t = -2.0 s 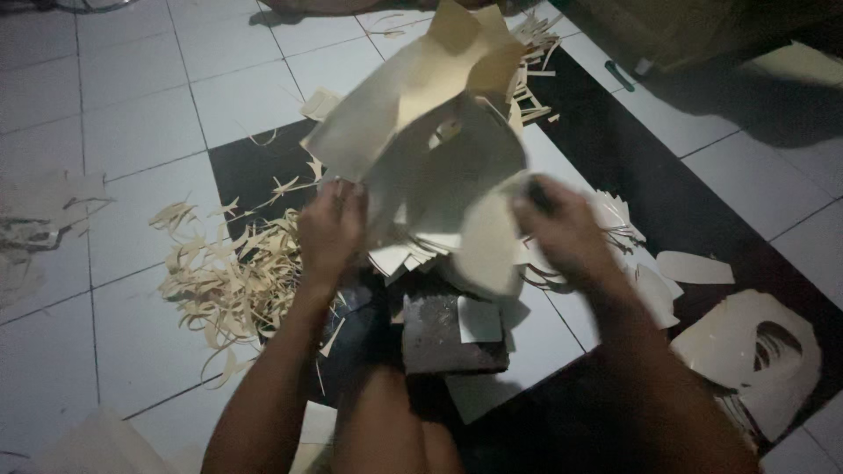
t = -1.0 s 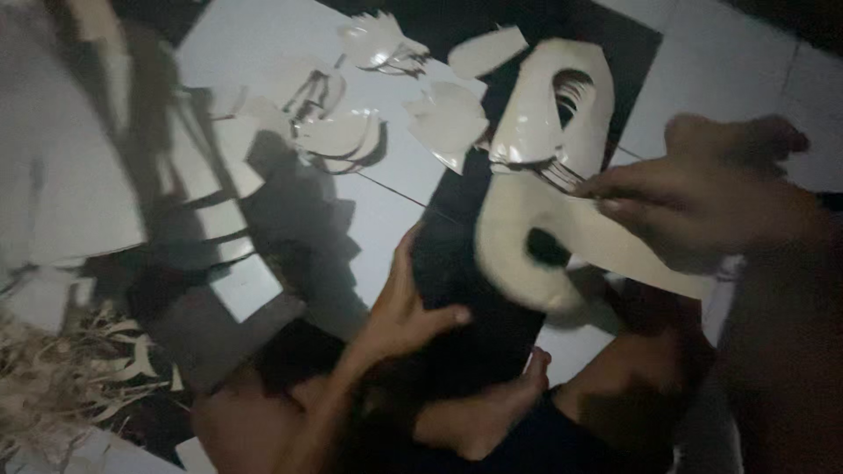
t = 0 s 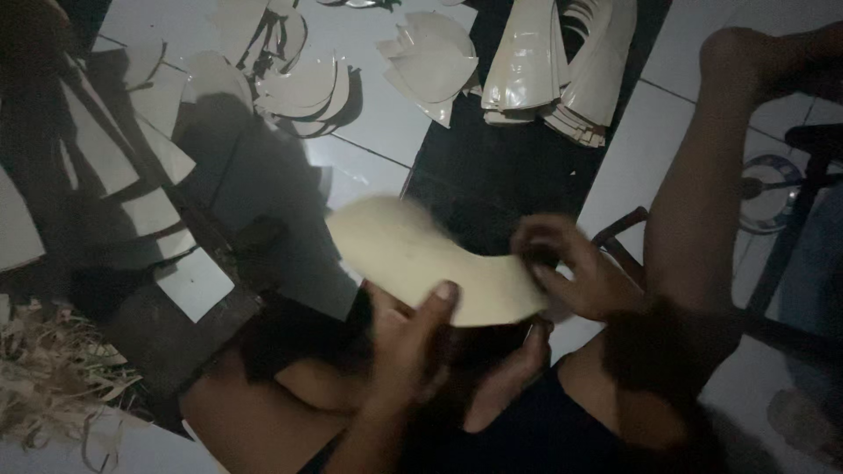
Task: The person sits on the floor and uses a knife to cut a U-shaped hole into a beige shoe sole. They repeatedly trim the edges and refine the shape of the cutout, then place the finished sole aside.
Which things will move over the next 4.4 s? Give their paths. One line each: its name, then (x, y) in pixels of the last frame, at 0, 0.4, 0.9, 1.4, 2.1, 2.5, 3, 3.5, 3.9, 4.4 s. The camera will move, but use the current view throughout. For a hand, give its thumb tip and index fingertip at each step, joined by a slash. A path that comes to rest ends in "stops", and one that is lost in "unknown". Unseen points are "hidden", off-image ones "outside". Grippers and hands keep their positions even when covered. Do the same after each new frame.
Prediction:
beige U-shaped shoe piece: (421, 263) (495, 197) (444, 165) (396, 199) (388, 207) (387, 207) (388, 209) (401, 211) (408, 201) (407, 204)
small dark hammer: (619, 237) (619, 237) (619, 237) (619, 237) (619, 237) (619, 237) (619, 237) (599, 228) (546, 212) (546, 205)
left hand: (442, 283)/(408, 245) (404, 185)/(424, 164) (453, 215)/(438, 183) (436, 230)/(436, 201) (462, 248)/(463, 239) (463, 256)/(464, 237) (459, 257)/(466, 247) (484, 226)/(486, 214) (499, 219)/(500, 202) (484, 228)/(490, 211)
right hand: (527, 269)/(514, 233) (619, 187)/(615, 177) (516, 180)/(545, 156) (484, 233)/(485, 224) (481, 239)/(476, 228) (486, 243)/(479, 238) (522, 249)/(484, 241) (593, 245)/(605, 246) (530, 223)/(535, 219) (534, 213)/(540, 213)

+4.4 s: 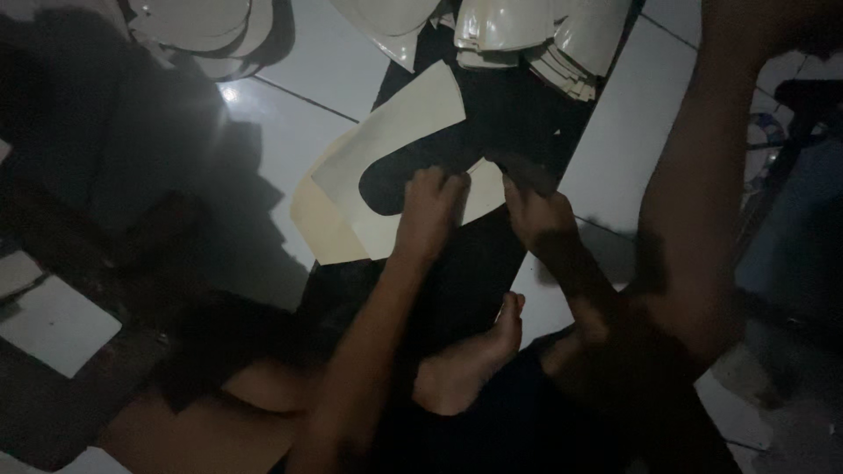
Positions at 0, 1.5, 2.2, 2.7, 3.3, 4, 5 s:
beige U-shaped shoe piece: (365, 166) (368, 167) (367, 168) (373, 167) (369, 169) (380, 175) (399, 168)
small dark hammer: (524, 176) (510, 196) (514, 193) (505, 200) (502, 202) (506, 210) (507, 211)
left hand: (454, 198)/(463, 179) (450, 206)/(458, 193) (444, 214)/(451, 203) (453, 210)/(443, 202) (434, 223)/(439, 212) (454, 220)/(449, 215) (453, 227)/(460, 210)
right hand: (510, 183)/(514, 183) (486, 208)/(484, 185) (493, 202)/(493, 187) (482, 213)/(475, 186) (477, 212)/(480, 190) (480, 224)/(480, 198) (488, 221)/(483, 190)

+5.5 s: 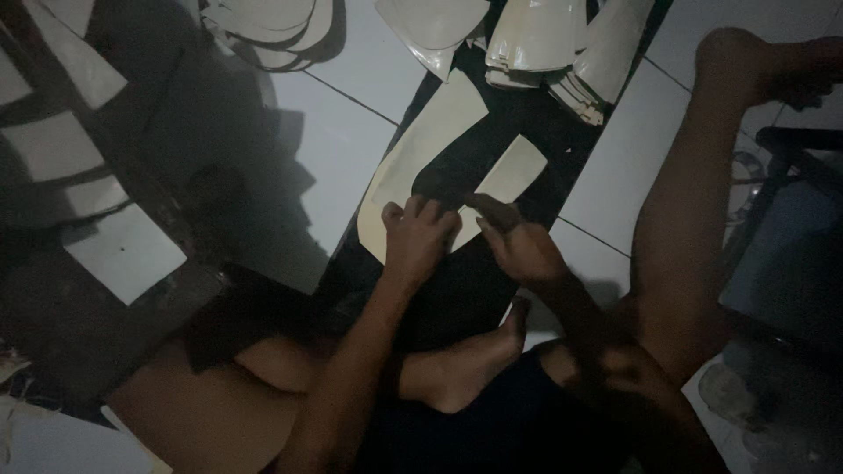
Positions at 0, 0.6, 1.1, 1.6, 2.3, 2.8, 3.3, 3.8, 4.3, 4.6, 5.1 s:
beige U-shaped shoe piece: (411, 169) (412, 163) (411, 162) (413, 161) (412, 168) (462, 252) (463, 253) (464, 253) (460, 251) stops
small dark hammer: (495, 213) (497, 220) (488, 217) (481, 227) (477, 232) (508, 232) (496, 229) (500, 228) (496, 236) stops
left hand: (448, 230)/(453, 223) (452, 228)/(453, 219) (439, 232)/(451, 218) (440, 232)/(434, 221) (436, 234)/(434, 220) (464, 236)/(462, 219) (457, 241)/(463, 233) (453, 236)/(457, 227) (454, 236)/(451, 220) (445, 238)/(448, 230) (438, 233)/(439, 224)
right hand: (482, 223)/(474, 199) (480, 225)/(478, 199) (476, 230)/(479, 217) (472, 241)/(485, 239) (472, 252)/(484, 258) (498, 240)/(503, 234) (493, 248)/(495, 230) (491, 244)/(489, 232) (491, 251)/(499, 247) (483, 243)/(480, 222) (480, 249)/(477, 229)

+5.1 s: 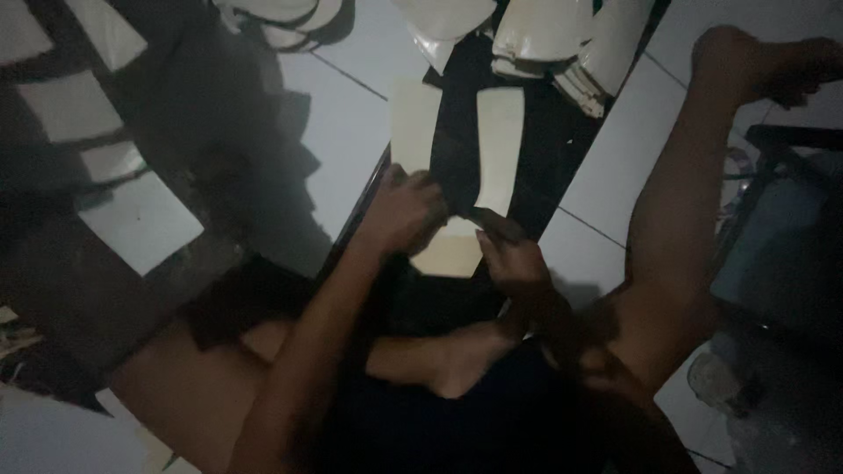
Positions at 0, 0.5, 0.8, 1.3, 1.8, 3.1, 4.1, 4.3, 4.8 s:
beige U-shaped shoe piece: (456, 242) (467, 215) (474, 210) (477, 201) (477, 202) (478, 198) (489, 176) stops
small dark hammer: (495, 225) (526, 215) (502, 215) (497, 218) (495, 217) (479, 234) (507, 219) (501, 219) (497, 216)
left hand: (438, 222)/(439, 214) (434, 226)/(443, 208) (455, 226)/(452, 212) (451, 228)/(453, 217) (442, 226)/(447, 219) (435, 231)/(432, 218) (466, 217)/(461, 202) (454, 221)/(450, 208) (444, 216)/(453, 207)
right hand: (480, 239)/(477, 220) (513, 233)/(521, 222) (490, 228)/(494, 223) (489, 237)/(485, 221) (482, 225)/(475, 209) (471, 242)/(482, 236) (490, 224)/(489, 208) (489, 225)/(486, 206) (483, 224)/(475, 207)

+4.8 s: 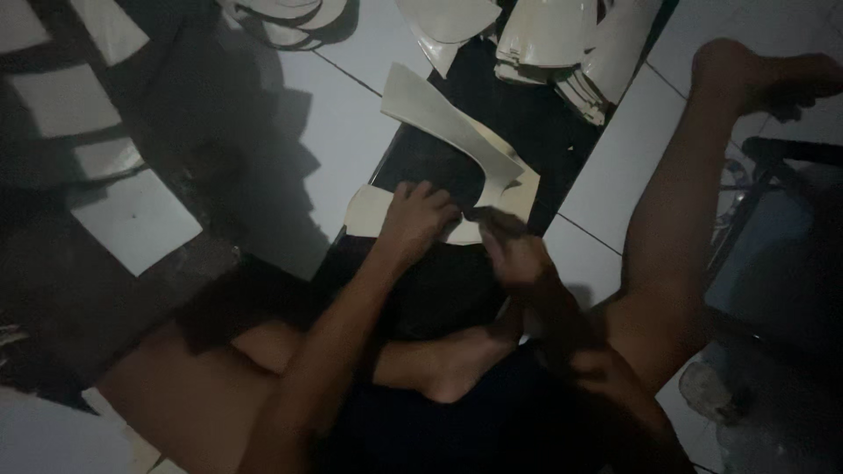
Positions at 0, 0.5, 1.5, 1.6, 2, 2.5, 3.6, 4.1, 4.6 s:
beige U-shaped shoe piece: (495, 184) (492, 184) (494, 179) (491, 180) (489, 180) (494, 176) (521, 175) stops
small dark hammer: (498, 222) (494, 227) (477, 231) (477, 220) (472, 224) (465, 232) (518, 219) (485, 233) (479, 228)
left hand: (445, 221)/(454, 213) (441, 225)/(442, 213) (429, 218)/(435, 209) (427, 221)/(430, 212) (418, 219)/(422, 210) (422, 223)/(419, 203) (444, 224)/(453, 216) (445, 226)/(440, 219) (428, 223)/(435, 219)
right hand: (484, 230)/(476, 213) (483, 235)/(477, 217) (466, 233)/(467, 218) (462, 233)/(467, 234) (459, 228)/(461, 222) (458, 241)/(464, 237) (495, 223)/(495, 211) (479, 243)/(482, 232) (469, 238)/(471, 205)

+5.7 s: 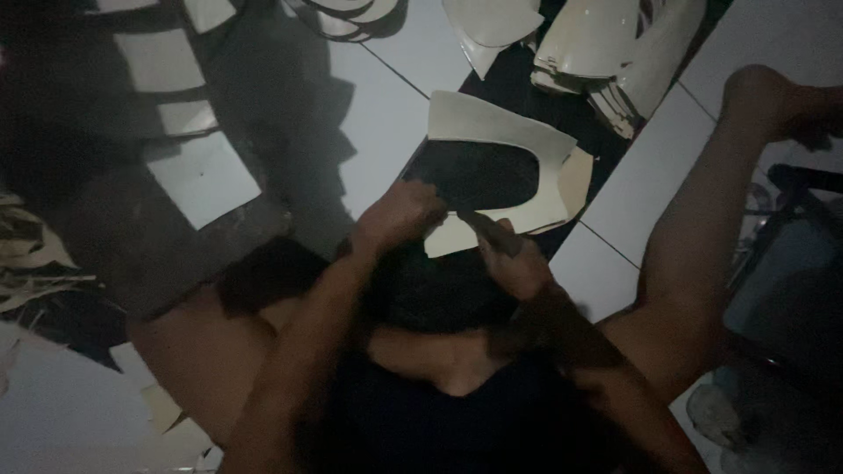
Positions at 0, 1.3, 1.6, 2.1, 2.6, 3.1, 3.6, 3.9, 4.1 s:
beige U-shaped shoe piece: (544, 176) (542, 174) (546, 172) (535, 172) (533, 173) (528, 257) (530, 309) (510, 271) (492, 201)
small dark hammer: (490, 232) (462, 230) (453, 226) (557, 218) (596, 223) (589, 222) stops
left hand: (433, 220)/(434, 218) (422, 221)/(418, 205) (419, 226)/(407, 209) (454, 239)/(448, 211) (491, 232)/(493, 217) (517, 315)/(523, 287) (511, 341)/(536, 280) (472, 274)/(498, 256) (458, 213)/(469, 196)
right hand: (484, 242)/(480, 224) (452, 234)/(457, 224) (446, 238)/(454, 233) (555, 240)/(568, 215) (589, 233)/(596, 248) (567, 244)/(543, 234) (574, 329)/(544, 314) (536, 271)/(522, 256) (510, 203)/(508, 193)

